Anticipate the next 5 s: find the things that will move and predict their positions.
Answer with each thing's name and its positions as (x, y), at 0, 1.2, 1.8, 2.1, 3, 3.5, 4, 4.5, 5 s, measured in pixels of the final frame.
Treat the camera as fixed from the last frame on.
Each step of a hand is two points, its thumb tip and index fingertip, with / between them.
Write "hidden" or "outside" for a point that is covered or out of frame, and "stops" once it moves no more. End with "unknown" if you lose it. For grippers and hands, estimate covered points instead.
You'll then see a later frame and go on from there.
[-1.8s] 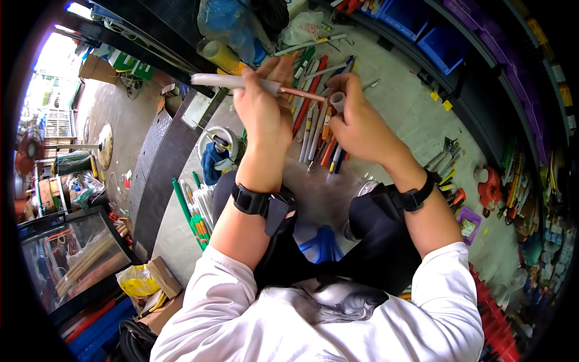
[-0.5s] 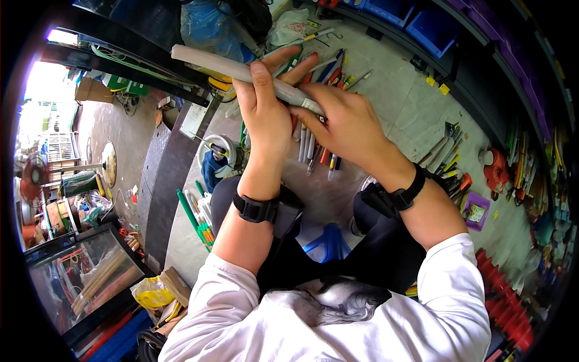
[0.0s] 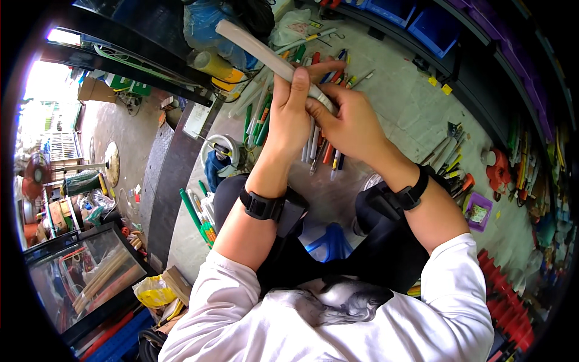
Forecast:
translucent grey tube case, long half: (264, 54) (248, 104) (482, 185) hidden hidden hidden hidden hidden hidden
translucent grey tube cap: (326, 102) (317, 116) (500, 200) hidden hidden hidden hidden hidden hidden
orange tube case, labelled half: hidden hidden (359, 112) (359, 112) (359, 112) (359, 112) (359, 112) (384, 71) (319, 98)
orange tube case, plain half: hidden hidden (362, 138) (362, 138) (362, 138) (362, 138) (356, 136) (399, 126) (305, 247)
left hand: (298, 67)/(313, 63) (189, 88)/(232, 102) (336, 91)/(364, 88) (361, 86)/(377, 89) (361, 100)/(363, 95) (319, 111)/(324, 102) (279, 97)/(292, 95) (332, 94)/(339, 94) (285, 77)/(336, 87)
right hand: (305, 103)/(312, 100) (309, 129)/(317, 117) (499, 211)/(500, 198) (449, 259)/(447, 249) (428, 208)/(430, 201) (359, 154)/(362, 151) (344, 149)/(348, 156) (391, 142)/(389, 145) (317, 229)/(326, 219)

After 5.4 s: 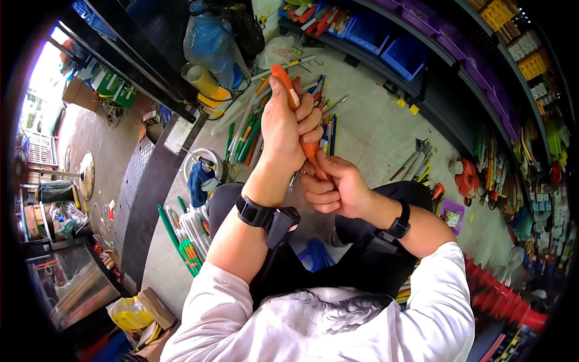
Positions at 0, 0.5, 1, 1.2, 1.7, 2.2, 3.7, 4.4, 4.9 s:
orange tube case, labelled half: (287, 91) (276, 86) (259, 93) (254, 101) (211, 106) (287, 94) (321, 110) (258, 99) (245, 103)
orange tube case, plain half: (314, 161) (321, 127) (325, 128) (325, 129) (333, 137) (351, 108) (428, 127) (375, 90) (357, 111)
flat steel chisel bit: hidden hidden hidden hidden (275, 120) (307, 73) (369, 124) (296, 89) (282, 87)
left hand: (272, 77)/(302, 89) (260, 72)/(287, 82) (242, 79)/(270, 86) (237, 84)/(263, 91) (181, 92)/(202, 91) (316, 91)/(317, 94) (343, 117)/(341, 106) (292, 79)/(288, 75) (262, 76)/(263, 74)
right hand: (321, 145)/(315, 172) (312, 137)/(314, 153) (316, 143)/(322, 159) (318, 150)/(329, 148) (322, 158)/(326, 170) (340, 129)/(322, 138) (358, 127)/(362, 113) (369, 101)/(359, 94) (348, 119)/(344, 117)

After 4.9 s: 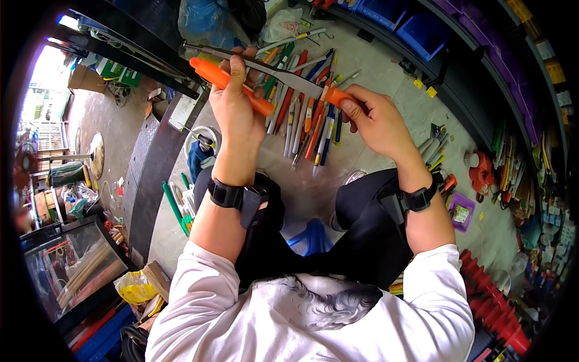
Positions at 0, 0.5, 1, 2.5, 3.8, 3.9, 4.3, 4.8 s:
orange tube case, labelled half: (230, 84) (251, 82) (243, 77) (233, 96) (249, 90) (249, 90) (256, 82) (232, 88)
orange tube case, plain half: (341, 99) (333, 99) (331, 97) (320, 116) (302, 118) stops
flat steel chisel bit: (261, 68) (272, 66) (294, 74) (293, 111) hidden hidden hidden hidden
left hand: (235, 57)/(240, 54) (275, 64)/(283, 66) (269, 58)/(267, 48) (197, 76)/(220, 84) (238, 64)/(255, 79) (242, 64)/(257, 80) (265, 58)/(266, 77) (209, 67)/(237, 73)
right hand: (341, 104)/(338, 100) (329, 103)/(329, 100) (325, 101)/(326, 101) (319, 124)/(316, 111) (306, 129)/(312, 115) (306, 131)/(313, 116) (299, 130)/(309, 121) (308, 122)/(320, 106)

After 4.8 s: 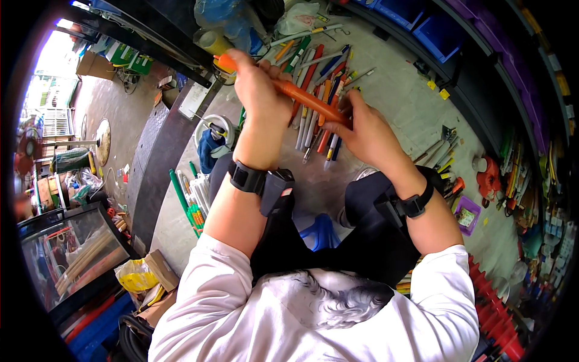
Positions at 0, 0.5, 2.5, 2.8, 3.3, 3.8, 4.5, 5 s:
orange tube case, labelled half: (253, 74) (267, 59) (294, 52) (316, 26) (172, 165) (226, 187) (178, 237) hidden
orange tube case, plain half: (326, 110) (332, 104) (340, 114) (341, 113) (187, 207) (187, 218) (189, 256) hidden
left hand: (231, 52)/(259, 59) (247, 46)/(270, 43) (283, 47)/(301, 40) (312, 50)/(323, 41) (181, 182)/(178, 179) (234, 203)/(227, 195) (122, 250)/(129, 244) (288, 72)/(294, 71)
right hand: (331, 114)/(342, 99) (334, 108)/(343, 108) (348, 101)/(339, 125) (341, 95)/(328, 108) (296, 114)/(297, 114) (291, 121)/(294, 120) (302, 106)/(301, 110) (278, 86)/(280, 94)

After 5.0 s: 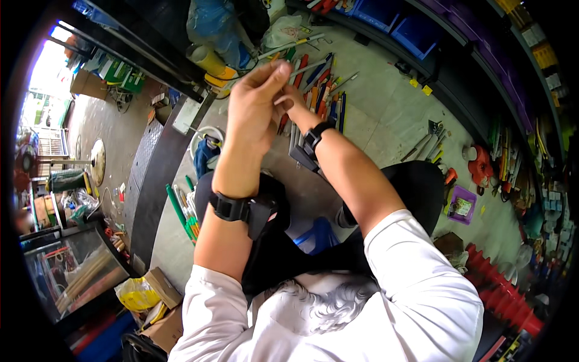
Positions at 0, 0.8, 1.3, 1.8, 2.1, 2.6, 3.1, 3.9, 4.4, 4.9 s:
yellow-orange tube case: (314, 98) (313, 100) (319, 67) (207, 37) (265, 33) (447, 97) (436, 155) (433, 150) stops
blue tube case, plain half: (341, 123) (341, 123) (341, 123) (341, 123) (341, 123) (341, 123) (341, 123) (341, 123) (346, 125) (356, 126)
left hand: (288, 65)/(292, 66) (284, 69)/(293, 82) (284, 62)/(289, 68) (267, 50)/(261, 43) (311, 78)/(307, 73) (339, 90)/(332, 73) (343, 86)/(339, 80) (306, 77)/(303, 75) (317, 79)/(313, 76) (310, 75)/(306, 74)
right hand: (273, 92)/(275, 99) (309, 127)/(310, 135) (320, 101)/(323, 98) (278, 99)/(271, 96) (309, 82)/(310, 52) (450, 115)/(446, 117) (422, 166)/(424, 172) (339, 137)/(347, 137) (340, 138)/(350, 137) (354, 139)/(353, 141)

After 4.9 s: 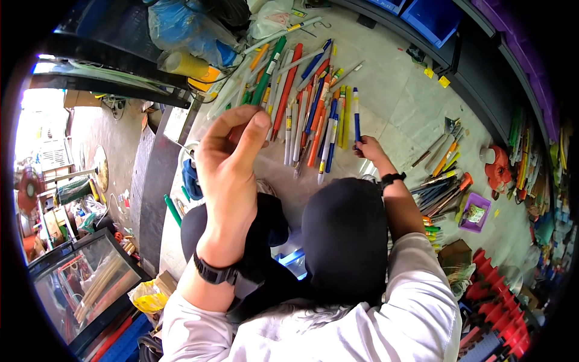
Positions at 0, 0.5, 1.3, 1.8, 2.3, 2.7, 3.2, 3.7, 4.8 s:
blue tube case, labelled half: (356, 101) (521, 119) (193, 108) (206, 82) (186, 65) (134, 102) (157, 200) (169, 266) (151, 103)
blue tube case, plain half: (357, 130) (418, 295) (242, 176) (258, 148) (251, 155) (253, 173) hidden hidden (253, 173)
steel drill bit: hidden hidden hidden hidden hidden (213, 114) (262, 171) (282, 227) (226, 123)
left hand: (260, 118)/(259, 110) (237, 119)/(296, 106) (190, 103)/(213, 99) (218, 93)/(226, 78) (219, 96)/(233, 66) (148, 98)/(154, 86) (221, 224)/(208, 185) (232, 270)/(223, 247) (141, 117)/(170, 89)
right hand: (357, 142)/(355, 143) (396, 269)/(394, 244) (273, 173)/(285, 174) (285, 152)/(300, 162) (284, 156)/(291, 166) (278, 171)/(281, 172) (272, 166)/(268, 154) (277, 174)/(262, 161) (276, 170)/(277, 167)

